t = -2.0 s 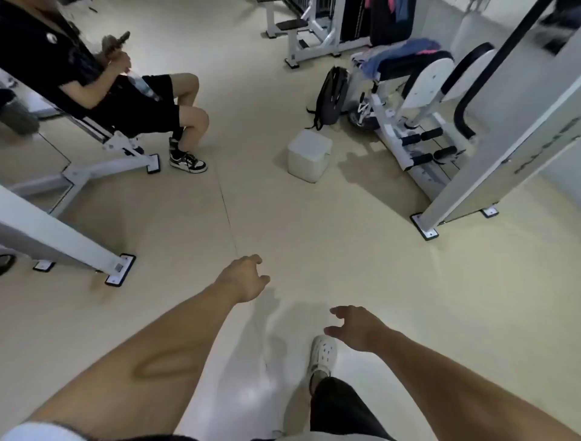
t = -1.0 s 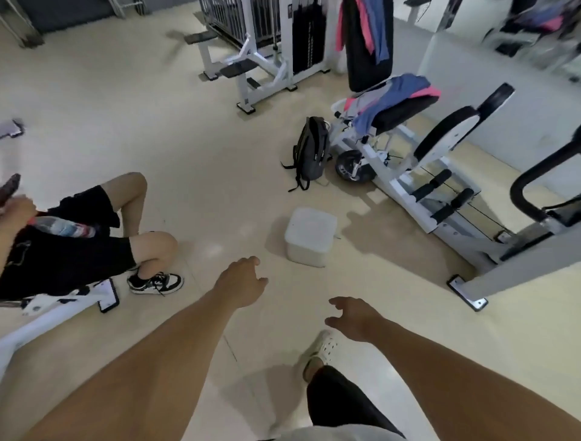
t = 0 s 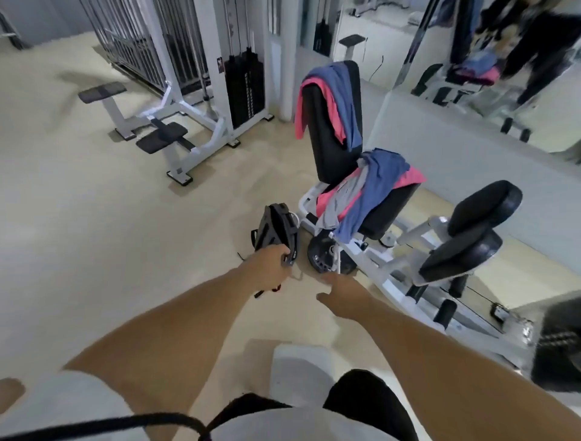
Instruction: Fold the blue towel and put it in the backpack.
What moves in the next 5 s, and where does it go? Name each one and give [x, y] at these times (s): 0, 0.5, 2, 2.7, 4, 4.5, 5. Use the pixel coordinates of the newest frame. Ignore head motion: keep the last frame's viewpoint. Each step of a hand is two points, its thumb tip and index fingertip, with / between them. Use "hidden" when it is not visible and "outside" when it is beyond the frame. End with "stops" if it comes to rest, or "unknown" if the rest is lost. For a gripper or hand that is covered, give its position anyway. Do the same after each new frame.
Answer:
blue towel: [372, 189] [372, 189] [322, 221] [325, 214] [310, 227] stops
left hand: [291, 268]/[286, 259] [346, 196]/[341, 190] [316, 201]/[327, 207] [313, 188]/[320, 199] [302, 205]/[301, 205] [308, 198]/[313, 209] [303, 193]/[302, 186]
right hand: [319, 294]/[323, 275] [366, 210]/[364, 211] [320, 240]/[318, 239] [330, 203]/[333, 195] [314, 222]/[320, 214] [313, 215]/[310, 212] [316, 224]/[317, 225]

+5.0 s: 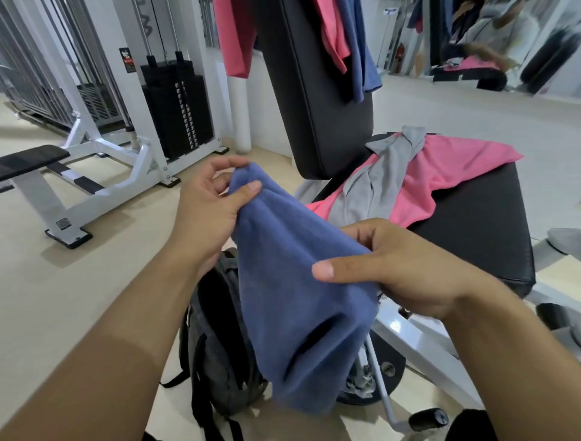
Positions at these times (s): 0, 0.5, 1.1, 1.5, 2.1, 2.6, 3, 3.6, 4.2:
blue towel: [298, 291] [388, 266] [385, 280] [403, 271] [359, 270] [370, 251] [367, 268] [373, 267] [364, 279]
left hand: [258, 187]/[250, 164] [266, 178]/[253, 185] [369, 221]/[346, 224] [367, 212]/[351, 220] [355, 200]/[336, 207] [357, 188]/[342, 207] [357, 190]/[354, 212] [358, 198]/[360, 216] [341, 206]/[357, 207]
right hand: [318, 280]/[320, 283] [459, 189]/[460, 195] [376, 201]/[392, 204] [454, 199]/[466, 215] [364, 191]/[361, 169] [471, 169]/[464, 131] [438, 213]/[394, 196] [402, 196]/[399, 199] [363, 189]/[368, 200]

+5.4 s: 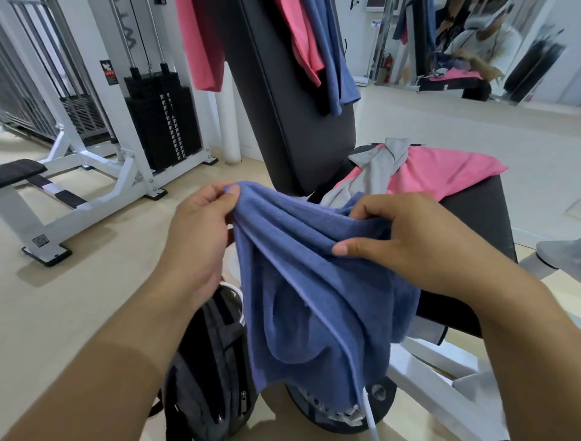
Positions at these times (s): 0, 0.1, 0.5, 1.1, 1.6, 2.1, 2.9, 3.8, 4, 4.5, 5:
blue towel: [318, 286] [309, 286] [288, 287] [206, 286] [230, 281] [365, 315] [325, 318] [325, 334] [321, 327] [229, 298] [251, 266]
left hand: [235, 190]/[249, 190] [205, 184]/[220, 185] [166, 185]/[181, 187] [67, 189]/[87, 186] [105, 184]/[127, 188] [209, 185]/[223, 192] [298, 193]/[295, 206] [309, 205]/[307, 223] [307, 210]/[299, 225] [199, 166]/[206, 176] [199, 185]/[213, 197]
right hand: [335, 248]/[358, 243] [331, 259]/[349, 249] [322, 247]/[334, 252] [252, 291]/[262, 284] [321, 261]/[328, 255] [403, 185]/[406, 181] [325, 218]/[324, 213] [301, 219]/[311, 217] [313, 236]/[312, 197] [284, 255]/[302, 222] [290, 233]/[300, 229]

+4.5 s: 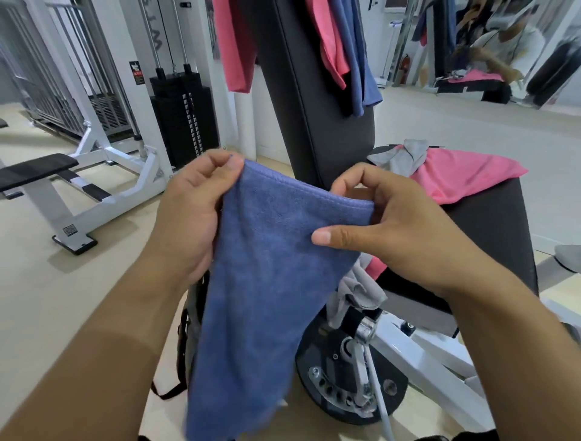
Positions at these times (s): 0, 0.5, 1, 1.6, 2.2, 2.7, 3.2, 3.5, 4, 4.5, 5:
blue towel: [268, 277] [282, 253] [304, 291] [342, 269] [345, 269] [352, 265] [351, 259] [352, 260] [353, 264] [359, 248] [367, 251]
left hand: [242, 160]/[249, 169] [237, 178]/[249, 189] [283, 191]/[290, 197] [324, 268]/[305, 272] [265, 242]/[268, 261] [258, 250]/[263, 267] [256, 233]/[264, 230] [240, 255]/[250, 247] [264, 248]/[276, 263] [265, 223]/[271, 236] [278, 215]/[282, 221]
right hand: [318, 240]/[334, 212] [318, 224]/[327, 221] [313, 240]/[323, 240] [374, 194]/[379, 206] [420, 199]/[427, 210] [424, 201]/[430, 216] [427, 196]/[428, 204] [424, 195]/[426, 204] [429, 202]/[432, 214] [447, 195]/[450, 205] [432, 189]/[439, 197]

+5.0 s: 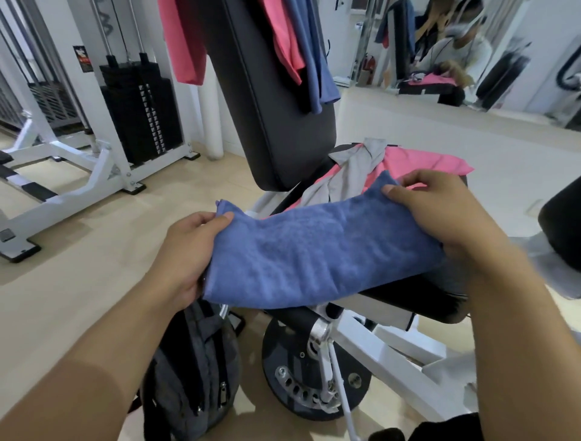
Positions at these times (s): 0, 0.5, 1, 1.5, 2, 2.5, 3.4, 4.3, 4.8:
blue towel: [322, 250] [276, 265] [273, 261] [272, 250] [276, 240] [285, 180] [283, 206] [314, 260] [310, 260]
left hand: [231, 215]/[236, 221] [255, 213]/[254, 217] [256, 213]/[259, 221] [238, 220]/[260, 222] [246, 219]/[265, 207] [227, 183]/[267, 201] [332, 236]/[309, 168] [272, 218]/[268, 204] [281, 228]/[261, 196]
right hand: [384, 186]/[390, 194] [284, 204]/[289, 202] [268, 204]/[271, 209] [236, 255]/[254, 220] [258, 251]/[269, 186] [322, 184]/[300, 141] [317, 168]/[329, 131] [331, 223]/[330, 204] [325, 218]/[338, 202]

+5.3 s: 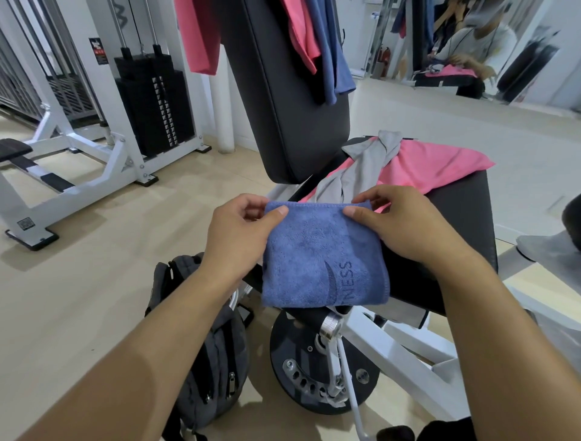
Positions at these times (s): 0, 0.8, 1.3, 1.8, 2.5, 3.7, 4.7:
blue towel: [322, 255] [323, 256] [322, 256] [320, 257] [320, 262] [322, 249] [329, 222]
left hand: [283, 206]/[276, 205] [288, 205]/[285, 222] [299, 206]/[283, 200] [296, 209]/[294, 181] [303, 220]/[301, 188] [303, 211]/[288, 159] [294, 210]/[287, 180]
right hand: [345, 208]/[352, 205] [336, 211]/[347, 211] [349, 221]/[346, 172] [325, 232]/[341, 207] [331, 237]/[343, 212] [332, 238]/[354, 224] [356, 175]/[342, 166]

